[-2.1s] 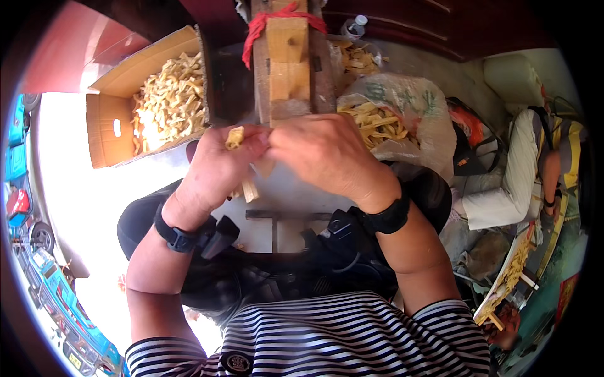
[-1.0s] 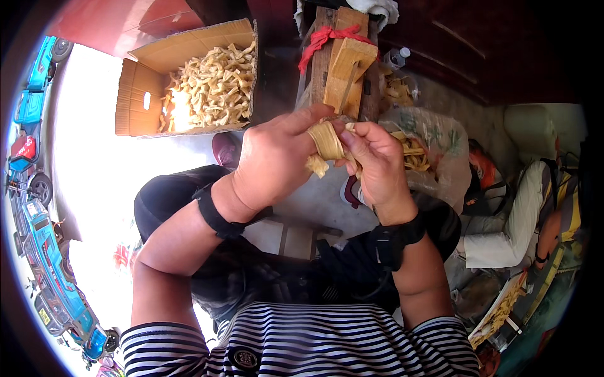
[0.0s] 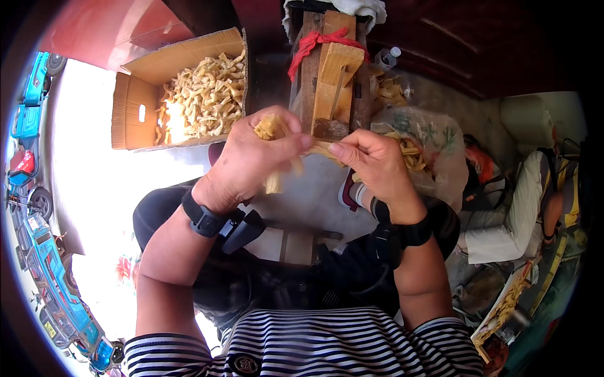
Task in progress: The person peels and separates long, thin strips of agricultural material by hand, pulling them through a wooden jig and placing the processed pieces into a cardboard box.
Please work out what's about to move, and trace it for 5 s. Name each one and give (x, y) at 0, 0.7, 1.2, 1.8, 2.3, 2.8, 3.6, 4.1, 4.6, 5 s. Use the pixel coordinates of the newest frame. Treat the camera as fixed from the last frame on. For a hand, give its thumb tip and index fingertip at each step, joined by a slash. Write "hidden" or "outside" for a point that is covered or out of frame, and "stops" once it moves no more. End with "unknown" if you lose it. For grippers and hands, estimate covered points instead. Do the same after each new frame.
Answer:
bunch of knotted yellow strips: (270, 130) (254, 90) (292, 165) (314, 197) (309, 190) (308, 199) (214, 111) (202, 96) (249, 119) (253, 141)
long yellow strip: (323, 148) (272, 263) hidden hidden hidden hidden hidden hidden hidden hidden
tangled bunch of yellow strips: (410, 153) (410, 153) (410, 153) (410, 153) (406, 141) (440, 179) outside (267, 250) (292, 194) (292, 194)
handful of yellow strips: hidden hidden hidden hidden hidden hidden hidden (394, 179) (370, 161) (367, 162)
left hand: (312, 138)/(303, 130) (299, 81)/(281, 106) (321, 171)/(322, 168) (331, 197)/(334, 190) (326, 191)/(329, 183) (328, 197)/(331, 191) (250, 103)/(254, 95) (238, 89)/(238, 87) (278, 116)/(273, 111) (279, 132)/(276, 126)
right hand: (333, 147)/(338, 155) (278, 283)/(323, 250) (403, 156)/(397, 155) (407, 161)/(418, 129) (405, 143)/(402, 126) (443, 178)/(449, 154) (286, 362)/(293, 340) (294, 221)/(300, 199) (371, 140)/(368, 135) (371, 139)/(371, 137)

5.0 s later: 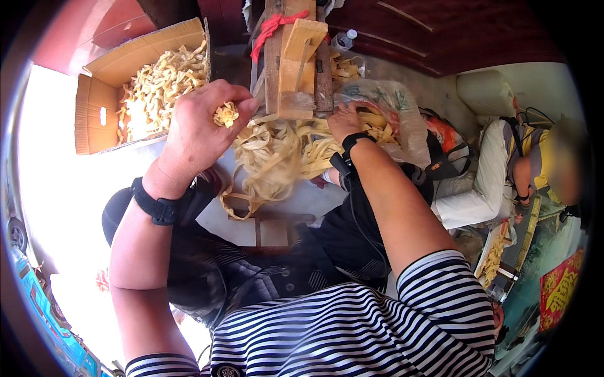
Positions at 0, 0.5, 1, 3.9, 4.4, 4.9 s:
bunch of knotted yellow strips: (226, 114) (229, 106) (231, 92) hidden hidden hidden
handful of yellow strips: (330, 141) (313, 168) (287, 154) hidden hidden hidden
translucent printed plastic sack: (392, 118) (392, 118) (392, 118) (392, 118) (392, 118) (354, 125)
long yellow strip: hidden hidden hidden (269, 132) (308, 247) (252, 219)
left hand: (251, 103)/(248, 98) (254, 98)/(251, 91) (250, 94)/(238, 87) (173, 120)/(193, 92) (276, 231)/(310, 226) (207, 223)/(219, 214)
right hand: (333, 119)/(332, 118) (248, 195)/(266, 189) (297, 168)/(308, 150) (355, 225)/(392, 166) (423, 172)/(429, 169) (370, 168)/(365, 175)

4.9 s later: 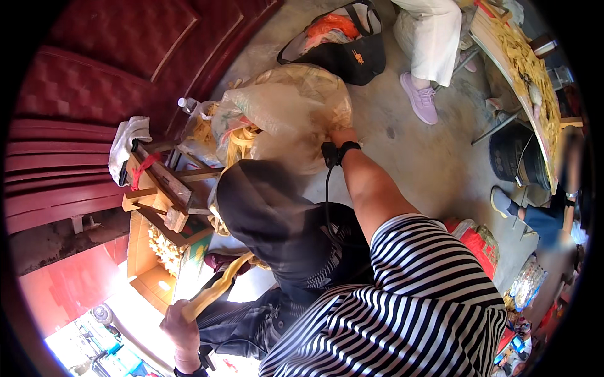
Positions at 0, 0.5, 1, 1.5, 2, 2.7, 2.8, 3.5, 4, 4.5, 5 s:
translucent printed plastic sack: (288, 115) (272, 107) (296, 110) (148, 207) stops
long yellow strip: (215, 288) (215, 291) (220, 286) (194, 287) (138, 250) (169, 241) (171, 252) (175, 261) (172, 243) (160, 249) (174, 198)
left hand: (188, 309)/(185, 302) (189, 314)/(186, 308) (194, 306)/(192, 299) (178, 290)/(174, 282) (145, 256)/(135, 249) (165, 246)/(166, 240) (164, 245)/(171, 240) (174, 258)/(160, 250) (172, 252)/(170, 248) (156, 254)/(159, 245) (162, 212)/(165, 212)
right hand: (331, 127)/(339, 133) (314, 115)/(321, 109) (346, 129)/(351, 136) (226, 131)/(222, 115) (131, 253)/(134, 239) (170, 240)/(172, 234) (170, 245)/(168, 238) (167, 254)/(166, 258) (171, 247)/(182, 241) (163, 237)/(178, 245) (177, 186)/(178, 180)

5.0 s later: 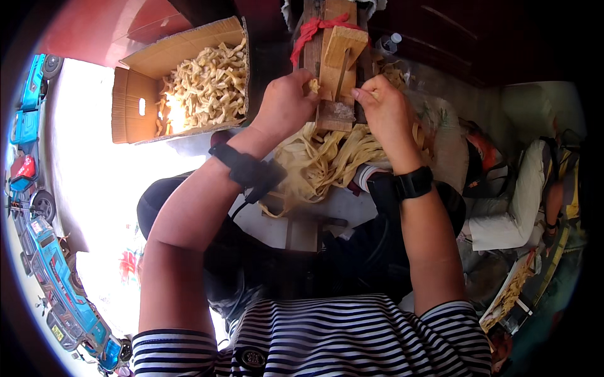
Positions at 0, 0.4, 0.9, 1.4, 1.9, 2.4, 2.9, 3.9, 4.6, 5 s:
long yellow strip: (344, 96) (323, 160) (336, 166) (314, 146) (311, 131) (358, 96) (347, 201) (328, 138) (339, 116) (369, 92)
bunch of knotted yellow strips: (312, 87) hidden hidden hidden hidden (297, 88) (316, 202) (271, 141) (279, 108) (274, 79)
left hand: (319, 86)/(312, 86) (334, 144)/(340, 160) (314, 163)/(325, 149) (299, 158)/(304, 152) (318, 136)/(313, 125) (317, 84)/(309, 91) (365, 234)/(347, 234) (309, 139)/(316, 134) (318, 112)/(315, 110) (312, 78)/(300, 95)
right hand: (359, 94)/(370, 94) (325, 143)/(338, 140) (340, 152)/(328, 154) (319, 150)/(323, 152) (344, 134)/(328, 153) (357, 95)/(368, 93) (343, 129)/(344, 125) (333, 140)/(329, 157) (359, 116)/(359, 121) (360, 93)/(371, 93)

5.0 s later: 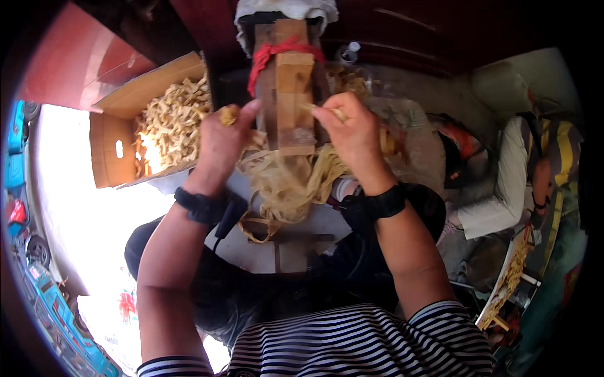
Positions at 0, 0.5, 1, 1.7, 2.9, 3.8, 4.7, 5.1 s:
long yellow strip: (321, 110) (247, 200) (237, 163) (280, 189) (292, 118) (288, 187) (271, 179) (287, 159)
bunch of knotted yellow strips: (228, 116) (219, 259) (199, 190) (225, 210) (257, 118) (274, 217) (207, 179) (234, 162)
left hand: (263, 108)/(256, 126) (235, 206)/(250, 207) (226, 168)/(229, 141) (268, 193)/(271, 189) (274, 120)/(272, 120) (282, 205)/(290, 187) (251, 165)/(257, 161) (276, 162)/(275, 157)
right hand: (313, 113)/(324, 111) (265, 167)/(277, 164) (271, 169)/(274, 165) (302, 176)/(296, 204) (309, 115)/(322, 114) (288, 182)/(286, 186) (298, 171)/(299, 198) (298, 159)/(300, 173)

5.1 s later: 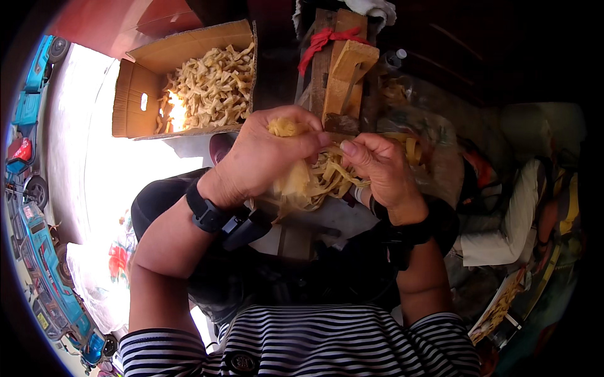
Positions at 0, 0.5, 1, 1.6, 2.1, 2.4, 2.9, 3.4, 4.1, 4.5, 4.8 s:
long yellow strip: (337, 141) (365, 101) (331, 176) (336, 186) (319, 145) (312, 141) (347, 112) (295, 148) (304, 184) (302, 191) (318, 183)
bunch of knotted yellow strips: (284, 130) (283, 84) hidden hidden hidden hidden (307, 97) (268, 115) (287, 174) (272, 214) (294, 211)
left hand: (329, 140)/(326, 136) (300, 86)/(292, 85) (337, 157)/(344, 157) (319, 195)/(324, 173) (308, 158)/(313, 156) (291, 115)/(296, 111) (328, 106)/(323, 103) (302, 111)/(312, 124) (315, 178)/(320, 180) (297, 214)/(321, 186) (305, 184)/(322, 163)
right hand: (346, 144)/(343, 158) (365, 101)/(377, 106) (307, 182)/(327, 170) (336, 171)/(307, 183) (317, 154)/(320, 160) (346, 142)/(329, 169) (361, 113)/(367, 118) (298, 154)/(314, 150) (305, 189)/(322, 183) (303, 172)/(299, 183) (320, 162)/(311, 165)

